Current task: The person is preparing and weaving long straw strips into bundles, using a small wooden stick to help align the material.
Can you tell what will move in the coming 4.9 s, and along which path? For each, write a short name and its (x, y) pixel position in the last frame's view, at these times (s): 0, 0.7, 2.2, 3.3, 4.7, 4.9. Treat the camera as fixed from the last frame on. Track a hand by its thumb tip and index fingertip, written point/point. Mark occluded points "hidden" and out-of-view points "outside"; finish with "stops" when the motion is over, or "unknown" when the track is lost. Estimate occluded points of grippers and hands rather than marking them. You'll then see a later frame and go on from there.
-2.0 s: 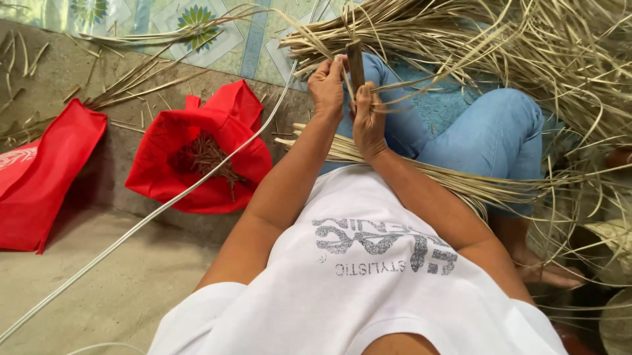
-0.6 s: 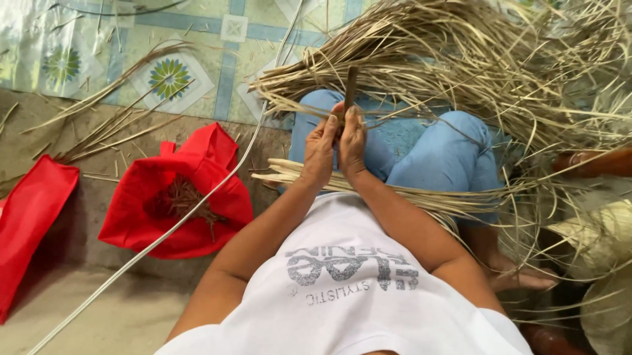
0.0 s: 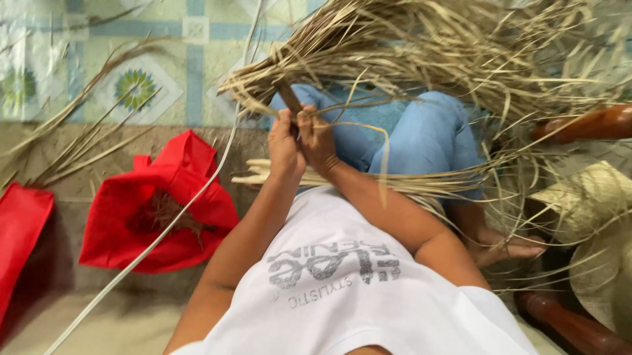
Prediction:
small flat wooden stick: (293, 105) (296, 111) (306, 117) (415, 100) (383, 25) (438, 12)
small bunch of long straw strips: (306, 120) (309, 132) (308, 135) (250, 110) (313, 110) (330, 114)
left hand: (282, 111)/(295, 110) (273, 97)/(284, 102) (263, 97)/(275, 100) (182, 109)/(191, 103) (273, 128)/(284, 129) (282, 134)/(294, 137)
right hand: (302, 115)/(297, 120) (306, 122)/(299, 136) (316, 122)/(310, 138) (427, 88)/(413, 99) (373, 32)/(381, 44) (430, 16)/(432, 37)

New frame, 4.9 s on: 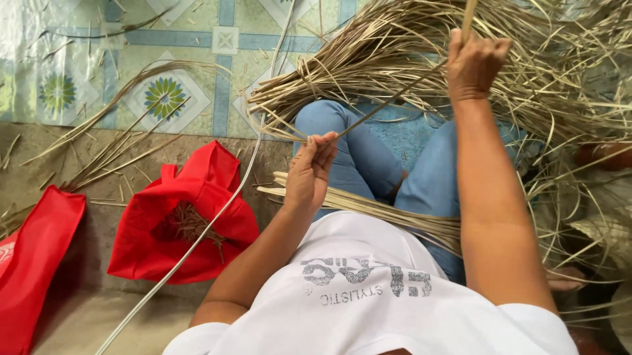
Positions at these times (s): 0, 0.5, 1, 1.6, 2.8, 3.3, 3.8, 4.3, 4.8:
small flat wooden stick: (468, 24) (597, 70) (535, 198) (557, 277) (579, 267) (578, 252) outside (367, 130) hidden
small bunch of long straw strips: (355, 122) (359, 122) (370, 131) (371, 134) (374, 136) (379, 139) (359, 125) (322, 130) (324, 118)
left hand: (309, 140)/(320, 143) (315, 116)/(326, 113) (337, 118)/(347, 120) (346, 122)/(355, 123) (352, 122)/(361, 125) (353, 125)/(362, 126) (320, 118)/(331, 115) (321, 126)/(336, 122) (256, 113)/(266, 110)
right hand: (460, 27)/(460, 48) (591, 53)/(572, 74) (524, 194)/(521, 193) (548, 281)/(544, 291) (568, 267)/(552, 268) (573, 266)/(573, 268) (626, 222)/(616, 217) (365, 109)/(361, 133) (588, 88)/(590, 77)

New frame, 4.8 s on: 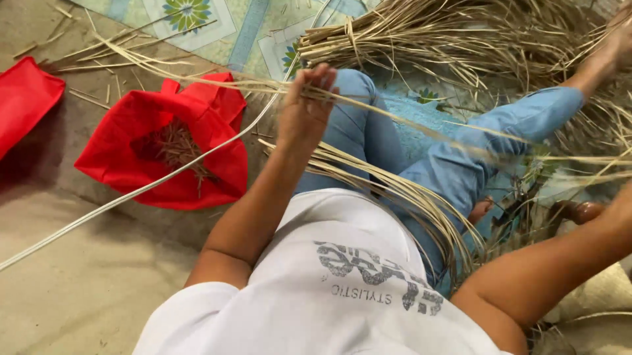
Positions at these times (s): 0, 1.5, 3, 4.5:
small bunch of long straw strips: (365, 106) (443, 111) (442, 121) (448, 133)
left hand: (303, 76)/(314, 77) (351, 86)/(358, 85) (389, 122)/(394, 125) (361, 142)/(364, 150)

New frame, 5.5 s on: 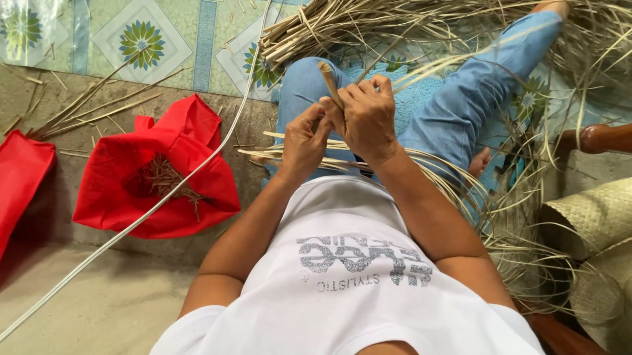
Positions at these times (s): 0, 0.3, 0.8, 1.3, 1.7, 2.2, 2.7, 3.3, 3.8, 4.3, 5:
small flat wooden stick: (334, 93) (330, 95) (440, 37) (383, 61) (323, 87) (402, 31) (462, 30) (329, 79) (403, 35) (382, 43) (344, 58)
small bunch of long straw strips: (410, 79) (410, 84) (384, 81) (357, 86) (402, 80) (364, 77) (343, 82) (379, 64) (360, 78) (331, 65) (337, 94)
left hand: (334, 114)/(341, 123) (334, 114)/(333, 128) (328, 136)/(328, 150) (311, 136)/(311, 138) (315, 133)/(315, 135) (310, 144)/(311, 153) (292, 134)/(295, 140) (315, 127)/(314, 138) (291, 153)/(290, 162) (280, 120)/(275, 128) (313, 132)/(303, 150)
right hand: (322, 99)/(341, 107) (321, 98)/(343, 107) outside/(452, 20) unknown

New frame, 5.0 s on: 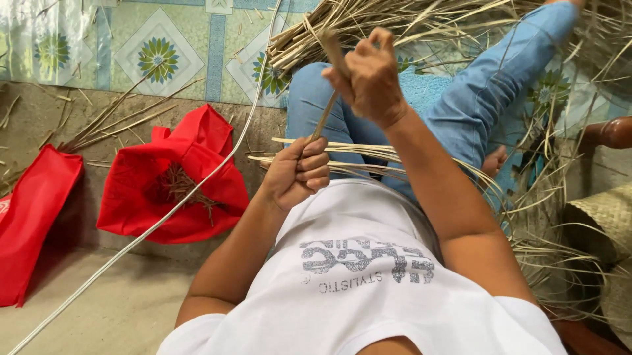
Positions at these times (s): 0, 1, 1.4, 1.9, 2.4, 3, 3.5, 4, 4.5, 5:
small flat wooden stick: (340, 63) (352, 94) (307, 128) (290, 79) (288, 96) (320, 107) (348, 78) (323, 78) (394, 49) (353, 104)
small bunch of long straw strips: (334, 99) (312, 34) (374, 96) (359, 106) (350, 110) (320, 124) (355, 87) (352, 104) (323, 81) (325, 51)
left hand: (312, 137)/(302, 154) (256, 85)/(263, 77) (307, 129)/(317, 127) (284, 100)/(286, 88) (260, 63)/(276, 73) (197, 67)/(213, 67) (252, 74)/(284, 62) (282, 58)/(295, 64) (208, 68)/(218, 66) (249, 60)/(257, 50)
right hand: (326, 66)/(329, 53) (363, 101)/(351, 104) (323, 97)/(314, 137) (292, 84)/(290, 96) (298, 101)/(294, 114) (330, 110)/(316, 127) (366, 66)/(341, 85) (335, 83)/(318, 94) (409, 57)/(383, 71) (355, 86)/(340, 98)

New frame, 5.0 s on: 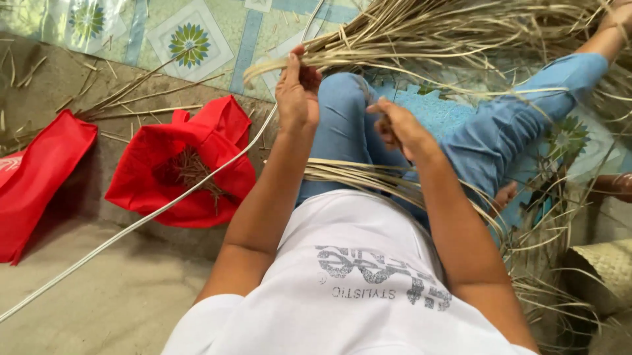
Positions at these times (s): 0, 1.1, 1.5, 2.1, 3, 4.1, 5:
small flat wooden stick: (383, 116) (317, 69) (339, 75) (340, 101) (336, 73) (351, 100) (349, 59)
small bunch of long straw strips: (365, 61) (369, 97) (363, 106) (360, 82) (362, 89) (362, 85) (384, 101)
left hand: (290, 59)/(299, 50) (307, 80)/(320, 81) (295, 56)/(310, 65) (289, 66)/(302, 64) (304, 71)/(317, 71) (293, 69)/(308, 64) (329, 83)/(343, 79)
right hand: (389, 99)/(371, 109) (331, 93)/(320, 103) (351, 92)/(334, 102) (334, 111)/(342, 119) (339, 94)/(334, 105) (339, 107)/(345, 110) (340, 85)/(342, 93)

